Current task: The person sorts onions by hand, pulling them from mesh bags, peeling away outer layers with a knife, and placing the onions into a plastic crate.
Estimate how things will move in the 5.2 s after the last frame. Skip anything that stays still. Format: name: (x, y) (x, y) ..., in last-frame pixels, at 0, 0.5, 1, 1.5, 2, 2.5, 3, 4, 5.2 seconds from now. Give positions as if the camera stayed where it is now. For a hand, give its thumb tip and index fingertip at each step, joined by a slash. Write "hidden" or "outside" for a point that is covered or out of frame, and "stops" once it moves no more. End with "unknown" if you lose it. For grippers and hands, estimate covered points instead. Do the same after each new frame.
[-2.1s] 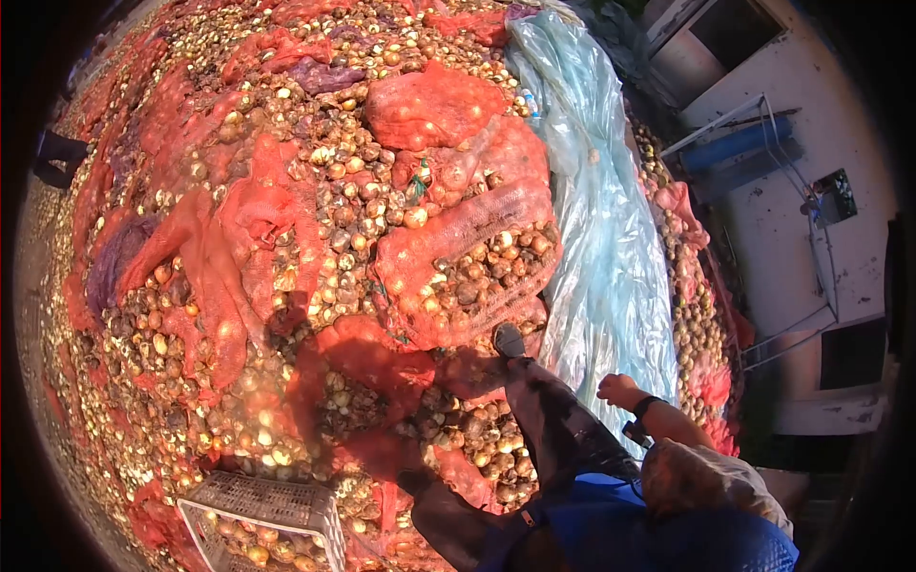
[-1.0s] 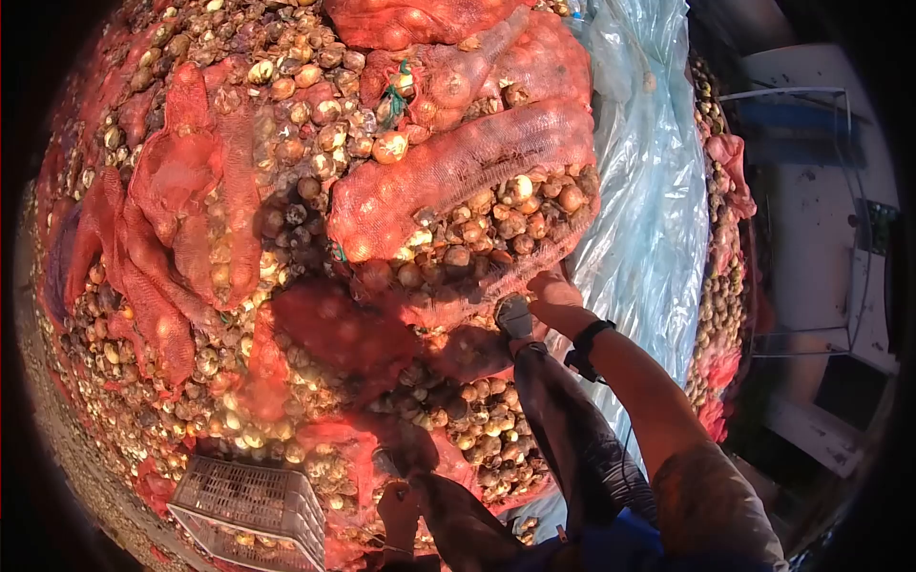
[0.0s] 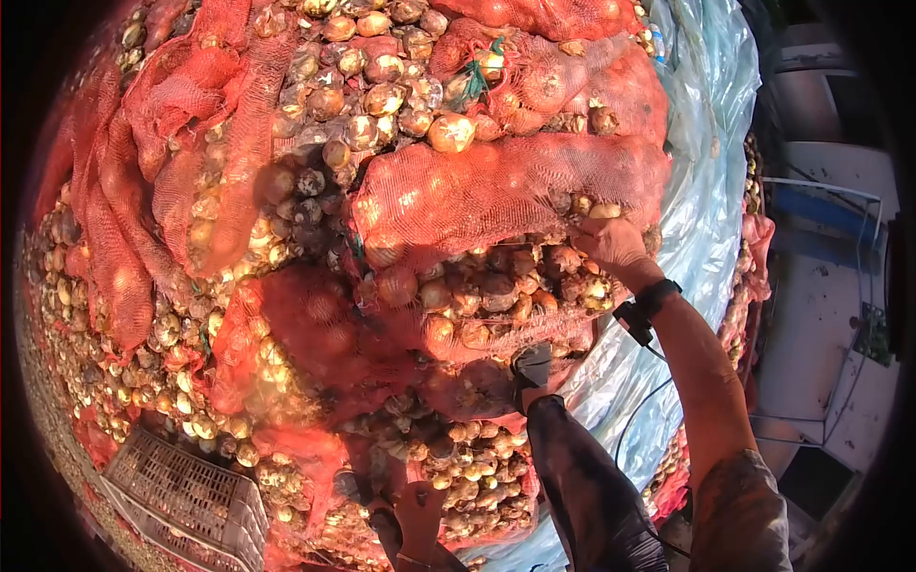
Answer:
small curved knife: hidden (548, 252) (390, 284) (403, 274) (379, 363) (372, 442) (370, 501) (353, 509) hidden
red mesh onion bag: (501, 229) (513, 221) (472, 230) (440, 241) (465, 256) stops
golden brown onion: hidden hidden hidden hidden (494, 305) (192, 567) hidden hidden hidden
left hand: (437, 491)/(429, 488) (517, 288)/(527, 251) (407, 287)/(404, 290) (410, 285)/(405, 286) (394, 367)/(394, 367) (377, 515)/(377, 514) (386, 512)/(388, 509) (367, 518)/(370, 514) (357, 513)/(357, 508)
right hand: (579, 241)/(588, 242) (572, 322)/(582, 324) (493, 163)/(489, 127) (445, 153)/(446, 120) (487, 308)/(485, 276) (261, 548)/(249, 521) (323, 382)/(312, 373) (286, 362)/(271, 339) (217, 492)/(205, 479)

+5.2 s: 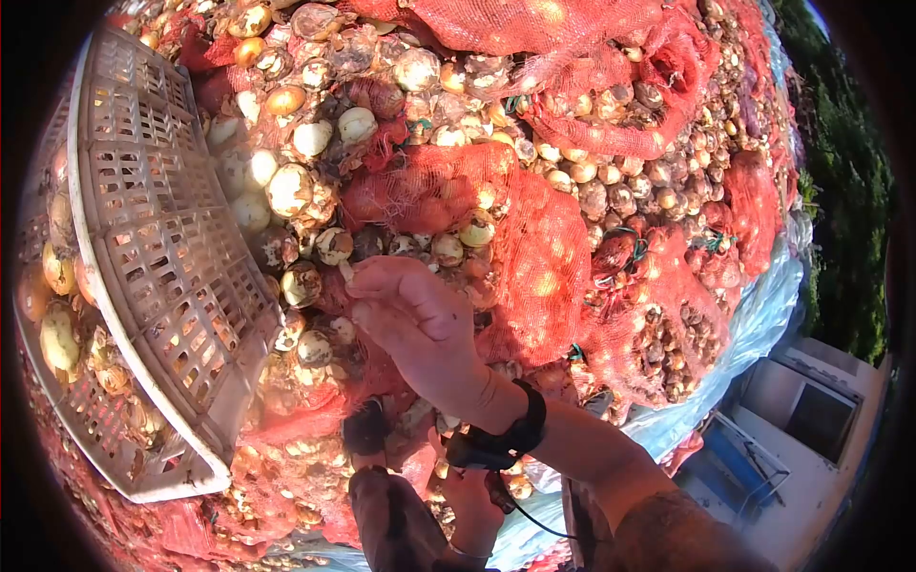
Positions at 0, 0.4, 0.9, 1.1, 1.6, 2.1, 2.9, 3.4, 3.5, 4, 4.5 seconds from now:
small curved knife: hidden (416, 457) (424, 454) (426, 453) (407, 463) (392, 457) (402, 439) (395, 353) (433, 318) (379, 251) (328, 228)
red mesh onion bag: (479, 243) (479, 243) (479, 243) (479, 243) (479, 243) (467, 240) (472, 241) (457, 246) stops
large yellow onion: hidden hidden (384, 433) (77, 419) hidden hidden hidden hidden hidden hidden hidden
left hand: (475, 464)/(473, 459) (431, 465)/(449, 455) (480, 463)/(479, 458) (468, 466)/(466, 459) (448, 472)/(446, 468) (437, 465)/(435, 460) (451, 446)/(450, 443) (422, 381)/(418, 367) (421, 336)/(430, 314) (353, 259)/(354, 251) (320, 261)/(327, 247)
right hand: (370, 315)/(367, 270) (455, 236)/(473, 213) (452, 454)/(364, 368) (381, 289)/(379, 247) (387, 273)/(388, 272) (420, 209)/(417, 207) (444, 255)/(444, 251) (422, 191)/(428, 191) (436, 187)/(437, 182) (435, 213)/(426, 206) (345, 233)/(340, 200)

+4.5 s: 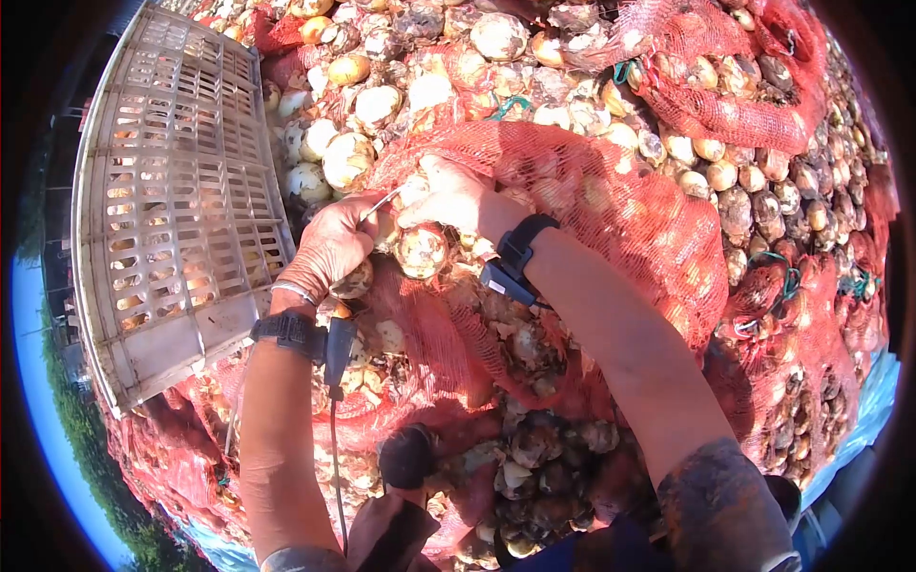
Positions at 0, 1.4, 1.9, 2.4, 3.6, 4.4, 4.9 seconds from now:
small curved knife: (381, 203) (363, 264) (366, 265) (421, 326) (367, 479) (320, 478) (296, 476)
red mesh onion bag: (558, 250) (532, 268) stops
dark mottled onion: (422, 250) (422, 261) (655, 162) hidden hidden hidden hidden
large pale flaky onion: (349, 160) (349, 160) (349, 160) (332, 163) (122, 258) stops
pale tan onion: (396, 235) (396, 235) (396, 235) (396, 235) (379, 278) (166, 275) hidden
white onion: (346, 267) (346, 267) (346, 267) (346, 267) (346, 267) (315, 322) (313, 333)
left hand: (365, 240)/(378, 226) (357, 308)/(359, 299) (358, 305)/(360, 296) (392, 338)/(392, 330) (351, 501)/(347, 495) (302, 495)/(294, 488) (305, 490)/(301, 481)
right hand: (407, 215)/(410, 179) (428, 294)/(437, 239) (706, 211)/(675, 113) (348, 193)/(318, 164) (370, 279)/(373, 226) (318, 337)/(329, 296) (360, 318)/(342, 291)

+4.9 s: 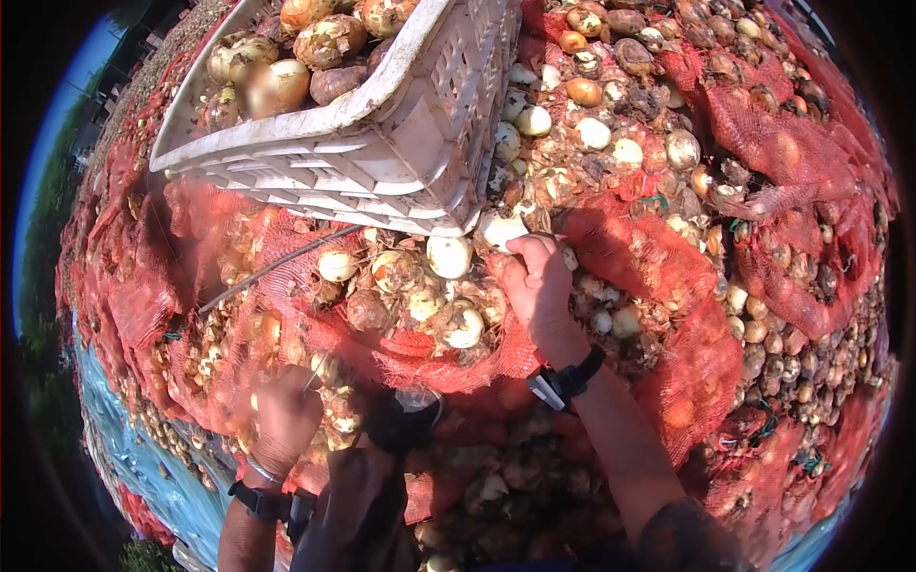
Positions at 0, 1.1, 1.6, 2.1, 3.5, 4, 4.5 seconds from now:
small curved knife: (311, 379) (319, 375) (370, 355) (432, 331) (549, 297) stops
white onion: (449, 255) (294, 16) (326, 83) (326, 83) (326, 83) (326, 83) hidden
dark rotten-skinned onion: hidden hidden (490, 201) outside (271, 66) (271, 66) hidden
yellow-green stained onion: hidden hidden hidden hidden (725, 164) (272, 12) (272, 12)
left hand: (308, 398)/(314, 386) (310, 404)/(314, 393) (307, 404)/(310, 396) (410, 363)/(413, 355) (531, 313)/(528, 308) stops
right hand: (503, 271)/(510, 239) (518, 184)/(524, 160) (499, 211)/(521, 170) outside (740, 165)/(743, 133) (524, 172)/(526, 138) (496, 194)/(486, 159)

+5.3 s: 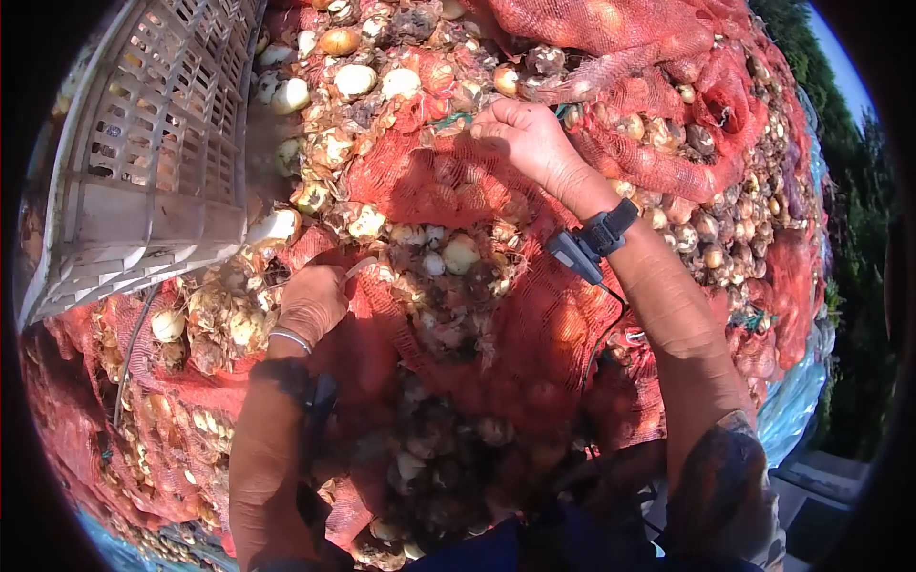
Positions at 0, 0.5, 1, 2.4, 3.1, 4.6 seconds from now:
small brown onion: hidden (482, 326) (526, 314) hidden hidden hidden
greenish brown onion: hidden (501, 270) (501, 270) (504, 292) hidden hidden
right hand: (473, 132)/(473, 130) (517, 349)/(521, 328) (527, 331)/(519, 299) (503, 309)/(508, 269) (448, 260)/(463, 239) outside

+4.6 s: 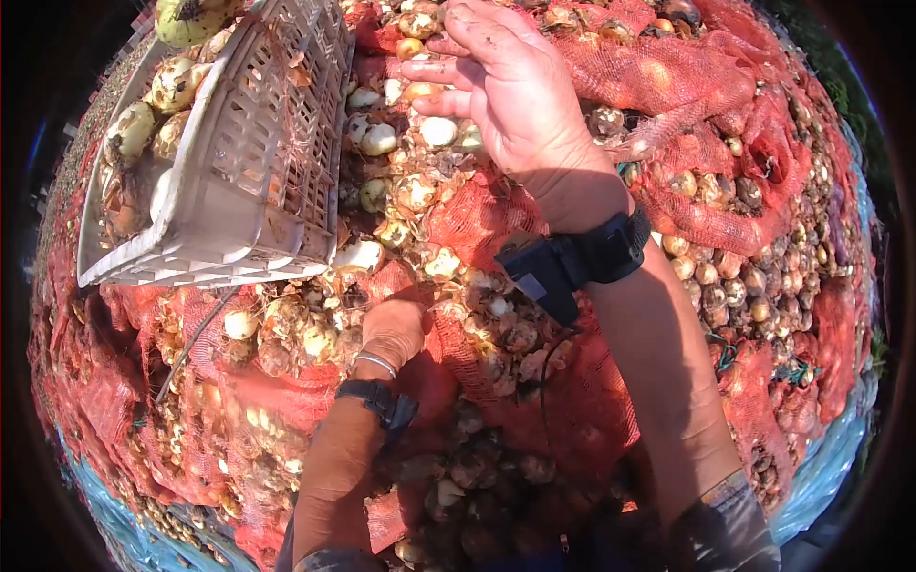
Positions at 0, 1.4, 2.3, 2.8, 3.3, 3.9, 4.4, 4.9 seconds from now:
red mesh onion bag: (522, 315) (522, 315) (522, 315) (558, 304) (543, 319) (563, 331) (553, 305) (553, 305)
pale green onion: (193, 14) (192, 78) hidden hidden hidden hidden hidden hidden
brown and white onion: hidden hidden hidden hidden hidden (547, 317) (547, 317) (520, 336)
left hand: (420, 325)/(419, 322) (419, 322)/(416, 317) (424, 324)/(419, 312) (385, 350)/(386, 339) stops
right hand: (475, 35)/(448, 34) (579, 346)/(554, 336) (389, 191)/(415, 126) (589, 261)/(600, 237) (616, 433)/(627, 421) (690, 474)/(692, 471) (570, 386)/(587, 352) (513, 365)/(533, 338)

